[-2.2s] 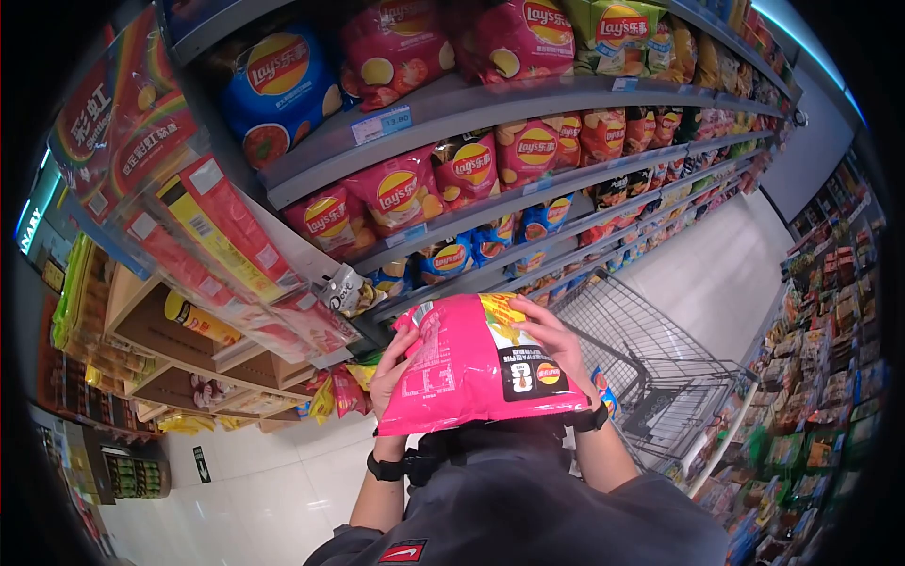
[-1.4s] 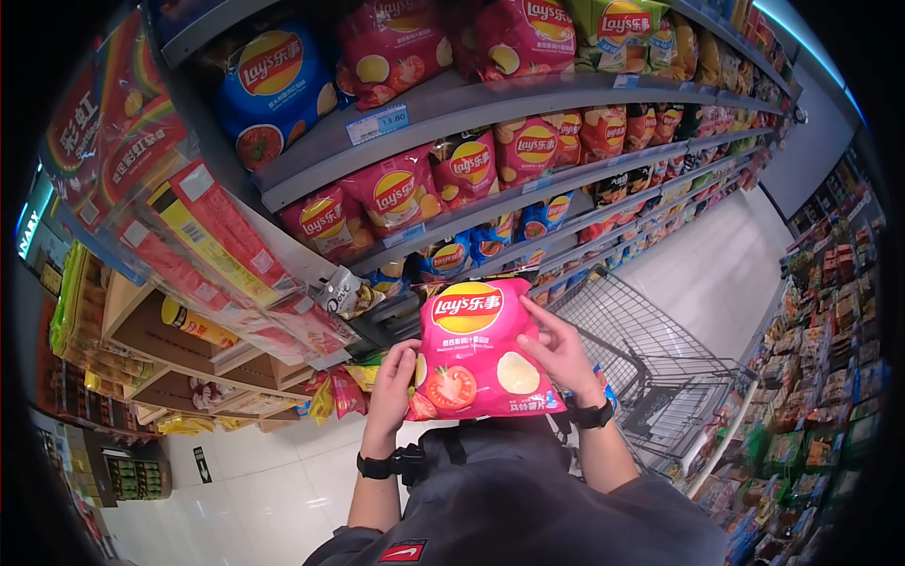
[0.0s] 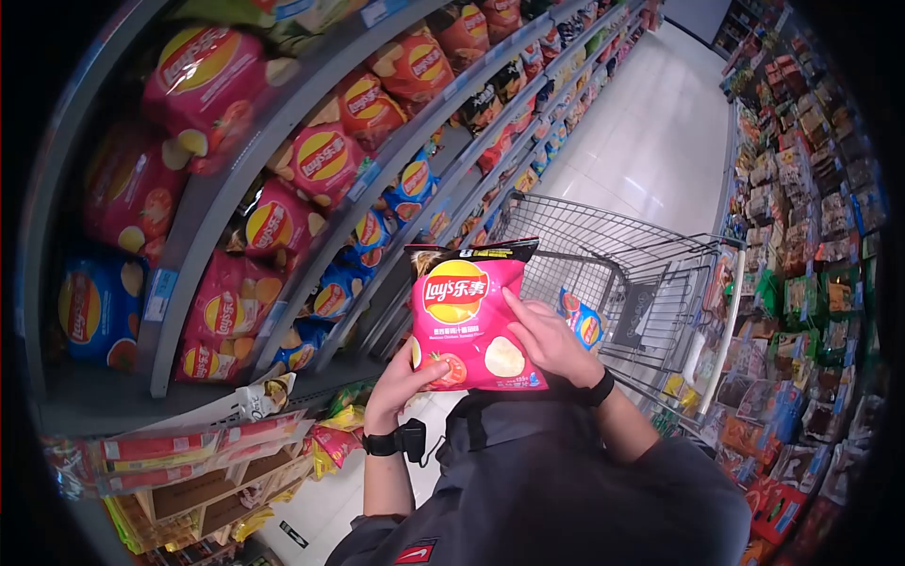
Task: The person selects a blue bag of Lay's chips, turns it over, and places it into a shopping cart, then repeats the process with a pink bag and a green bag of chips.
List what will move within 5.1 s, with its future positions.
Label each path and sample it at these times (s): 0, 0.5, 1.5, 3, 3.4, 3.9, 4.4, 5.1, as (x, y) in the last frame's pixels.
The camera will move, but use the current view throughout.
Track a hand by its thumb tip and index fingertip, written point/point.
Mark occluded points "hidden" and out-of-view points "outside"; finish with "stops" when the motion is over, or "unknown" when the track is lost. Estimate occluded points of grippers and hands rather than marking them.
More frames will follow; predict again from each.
pink Lay's chip bag: (471, 317) (543, 277) (596, 281) (642, 297) (642, 292) (610, 292) (604, 312) (591, 292)
blue Lay's chip bag: (581, 320) (581, 320) hidden (578, 309) (586, 287) (628, 286) (632, 269) (632, 269)
left hand: (441, 361)/(434, 329) (545, 296)/(533, 283) (590, 257)/(572, 240) (589, 333)/(590, 332) (586, 318)/(582, 321) (576, 317)/(574, 312) (577, 321)/(574, 313) (598, 295)/(581, 296)
right hand: (514, 329)/(508, 290) (605, 269)/(615, 242) (619, 275)/(614, 277) (649, 307)/(658, 309) (655, 301)/(661, 303) (629, 304)/(632, 304) (629, 292)/(635, 292) (598, 305)/(605, 299)

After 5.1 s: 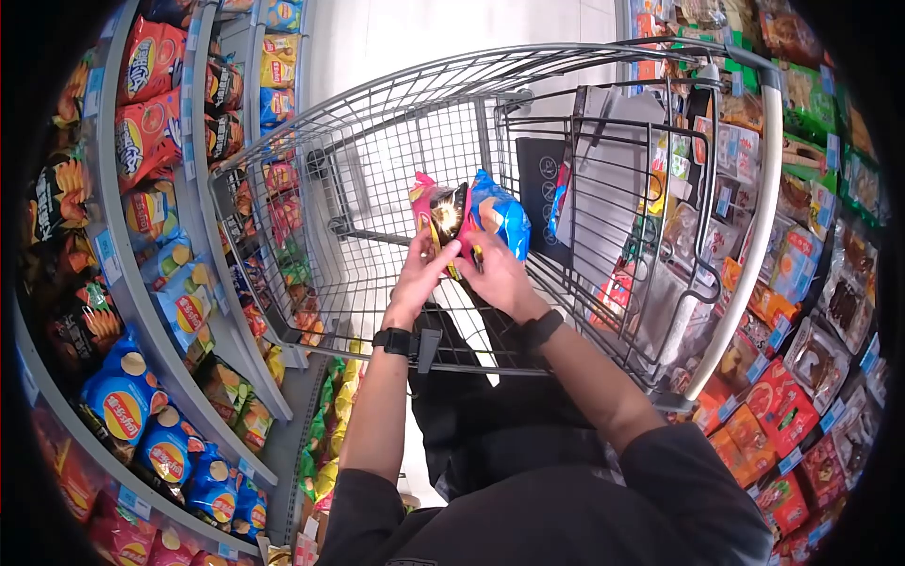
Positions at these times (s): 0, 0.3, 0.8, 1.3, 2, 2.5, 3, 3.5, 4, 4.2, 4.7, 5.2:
pink Lay's chip bag: (443, 216) (446, 221) (434, 231) (446, 227) (443, 237) stops
blue Lay's chip bag: (499, 216) (500, 217) (497, 232) (496, 225) (504, 246) stops
left hand: (452, 244)/(430, 232) (469, 253)/(432, 232) (443, 261)/(417, 236) (463, 259)/(443, 247) (401, 326)/(400, 299) (356, 460)/(346, 437) (331, 539)/(319, 525) outside unknown
right hand: (460, 262)/(471, 233) (497, 259)/(523, 216) (519, 251)/(529, 216) (512, 251)/(524, 214) (530, 258)/(542, 226) (435, 371)/(436, 339) (304, 545)/(287, 528) outside unknown

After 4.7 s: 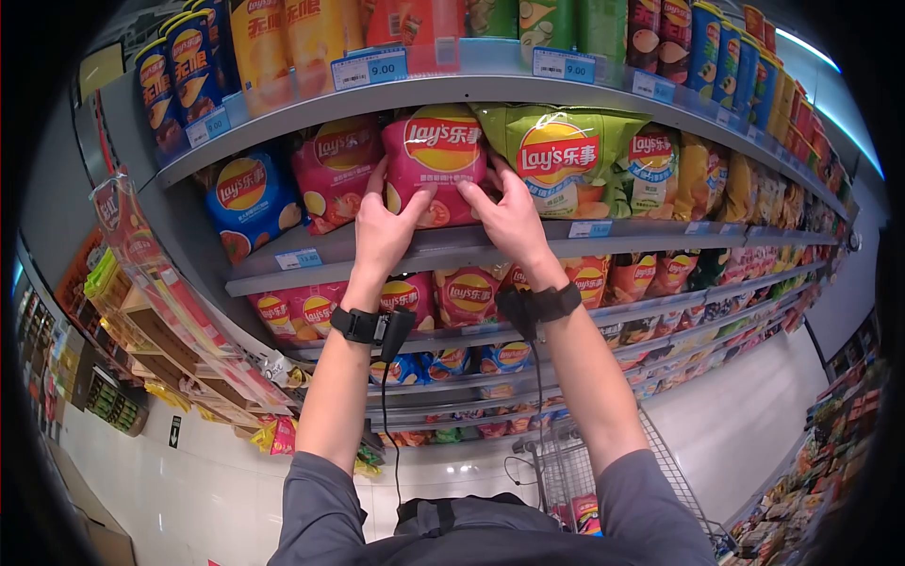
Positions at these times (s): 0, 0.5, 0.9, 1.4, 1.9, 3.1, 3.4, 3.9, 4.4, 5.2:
pink Lay's chip bag: (434, 164) (410, 194) (406, 278) (462, 380) (443, 402) (536, 454) (533, 446) (515, 397) (466, 398) (500, 432)
left hand: (432, 191)/(390, 161) (356, 191)/(384, 188) (384, 320)/(382, 284) (435, 422)/(425, 370) (359, 459)/(388, 417) (535, 483)/(514, 451) (530, 475)/(505, 442) (481, 440)/(448, 402) (487, 456)/(428, 397) (497, 466)/(469, 391)
right hand: (465, 186)/(484, 153) (469, 240)/(461, 178) (472, 351)/(479, 265) (491, 452)/(490, 376) (451, 445)/(464, 413) (571, 491)/(568, 441) (567, 477)/(563, 433) (535, 431)/(538, 398) (494, 445)/(503, 394) (523, 426)/(501, 417)

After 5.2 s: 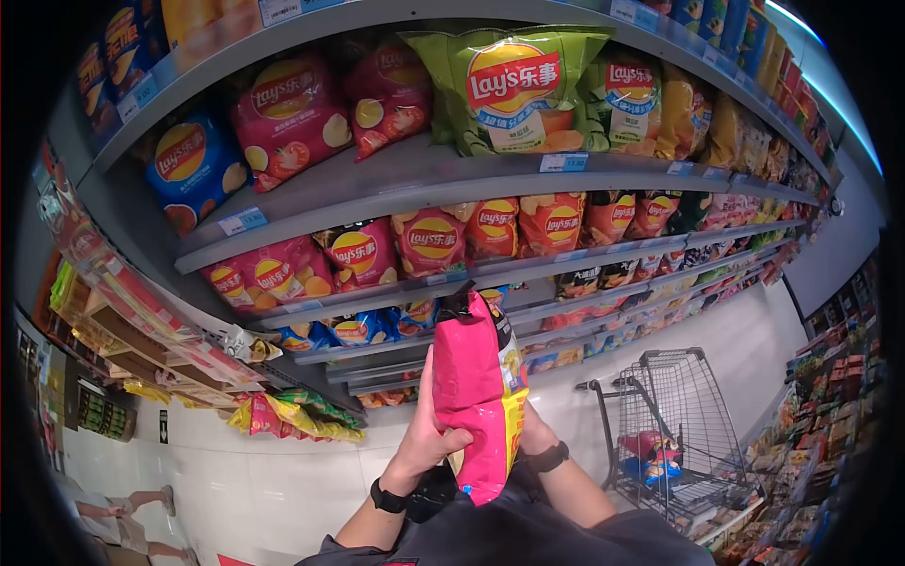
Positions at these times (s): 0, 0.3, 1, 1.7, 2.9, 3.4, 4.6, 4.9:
pink Lay's chip bag: (477, 392) (474, 360) (459, 380) (457, 362) (444, 378) (461, 360) (428, 370) (432, 372)
left hand: (474, 436)/(437, 350) (443, 417)/(427, 355) (446, 415)/(426, 373) (436, 401)/(399, 358) (422, 410)/(414, 363) (414, 403)/(413, 367) (410, 396)/(409, 382) (412, 398)/(410, 382)
right hand: (502, 384)/(476, 374) (508, 373)/(500, 358) (499, 400)/(494, 366) (492, 390)/(494, 356) (495, 372)/(492, 343) (500, 394)/(489, 360) (466, 394)/(473, 350) (470, 388)/(471, 356)

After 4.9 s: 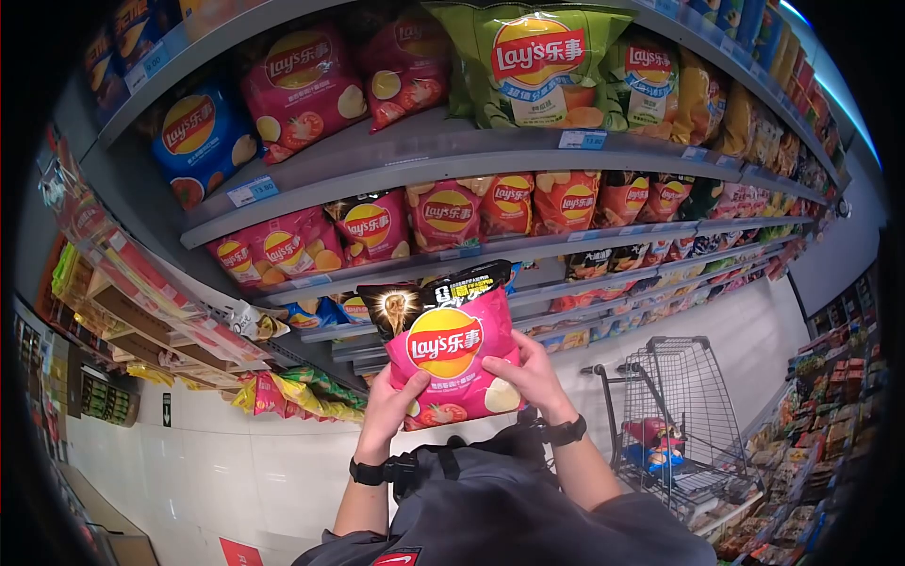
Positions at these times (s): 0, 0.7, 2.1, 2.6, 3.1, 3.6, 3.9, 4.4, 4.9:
pink Lay's chip bag: (447, 347) (458, 355) (432, 379) (446, 369) (456, 376) (483, 349) (546, 345) (672, 322) (718, 323)
left hand: (426, 373)/(424, 357) (429, 387)/(414, 339) (367, 377)/(378, 357) (382, 385)/(396, 367) (380, 379)/(401, 365) (460, 399)/(457, 368) (533, 379)/(525, 356) (661, 351)/(647, 329) (682, 288)/(681, 306)
right hand: (486, 364)/(487, 331) (494, 361)/(495, 316) (493, 365)/(479, 335) (489, 363)/(485, 346) (501, 360)/(494, 345) (536, 393)/(546, 318) (583, 381)/(586, 326) (685, 350)/(678, 323) (723, 343)/(716, 333)

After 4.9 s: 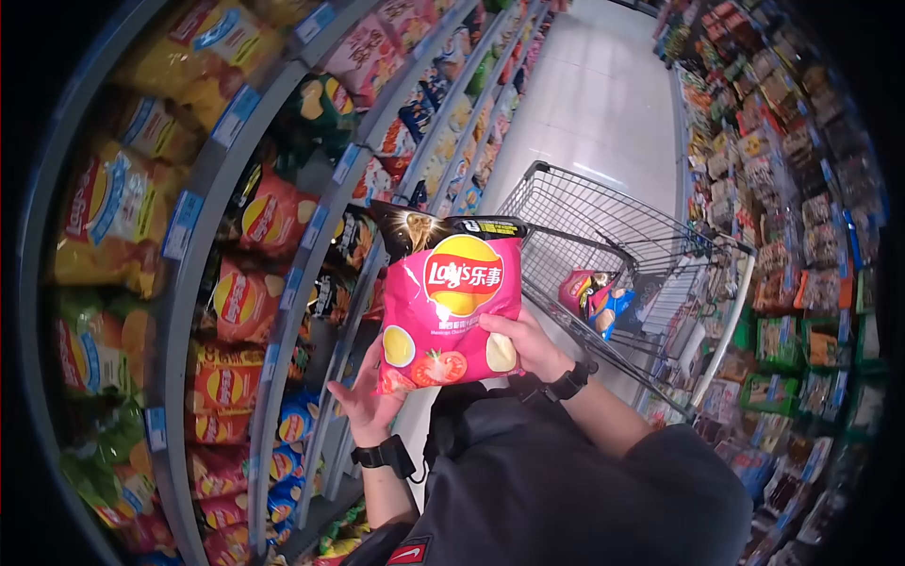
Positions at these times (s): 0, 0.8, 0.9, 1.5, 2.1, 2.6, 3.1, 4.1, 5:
pink Lay's chip bag: (450, 300) (488, 253) (509, 251) (570, 245) (560, 276) (558, 279) stops
left hand: (333, 386)/(388, 332) (455, 252)/(461, 248) (488, 234)/(491, 229) (567, 212)/(557, 208) (572, 265)/(568, 261) (573, 277)/(572, 274) (549, 251)/(550, 247) (362, 432)/(355, 422) (152, 515)/(134, 513)
right hand: (480, 321)/(469, 297) (573, 239)/(555, 232) (596, 236)/(582, 230) (613, 229)/(610, 231) (576, 269)/(576, 274) (575, 277)/(580, 281) (578, 293)/(587, 307) (363, 418)/(365, 416) (136, 488)/(96, 458)

